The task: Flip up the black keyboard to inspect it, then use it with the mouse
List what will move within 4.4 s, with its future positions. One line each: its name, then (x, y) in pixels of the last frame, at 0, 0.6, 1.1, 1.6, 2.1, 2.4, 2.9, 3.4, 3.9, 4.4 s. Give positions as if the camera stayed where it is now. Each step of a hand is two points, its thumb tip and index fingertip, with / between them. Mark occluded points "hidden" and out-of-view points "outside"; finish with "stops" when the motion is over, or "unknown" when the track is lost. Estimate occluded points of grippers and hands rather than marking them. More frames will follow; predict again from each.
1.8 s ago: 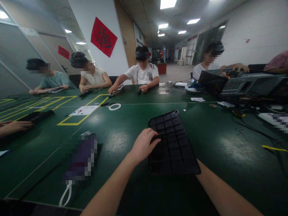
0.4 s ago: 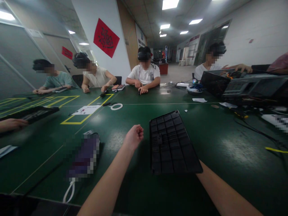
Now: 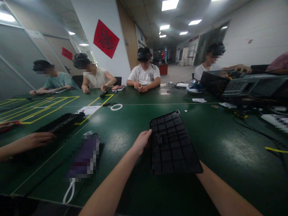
black keyboard: (174, 144) (155, 126) (117, 120) (114, 122) stops
black computer mouse: hidden (172, 136) (195, 124) (221, 126) (221, 130) (218, 129) (230, 129) (228, 128) stops
left hand: (154, 129)/(154, 135) (138, 125)/(140, 127) (115, 127)/(114, 128) (114, 129)/(112, 128) (115, 128)/(112, 126) (124, 130)/(128, 126) (126, 128)/(127, 125) (124, 131)/(126, 131) (126, 131)/(129, 130) (119, 125)/(121, 125)

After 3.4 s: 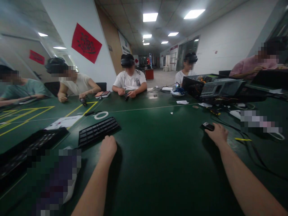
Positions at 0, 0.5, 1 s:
left hand: (111, 142)/(113, 141) (114, 142)/(117, 140) (105, 136)/(108, 136)

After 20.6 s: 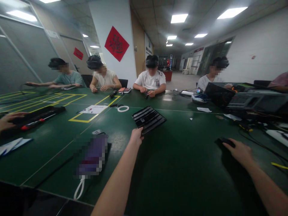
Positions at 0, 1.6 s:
black keyboard: (149, 119) (189, 138)
left hand: (143, 128)/(142, 129) (177, 148)/(175, 147)

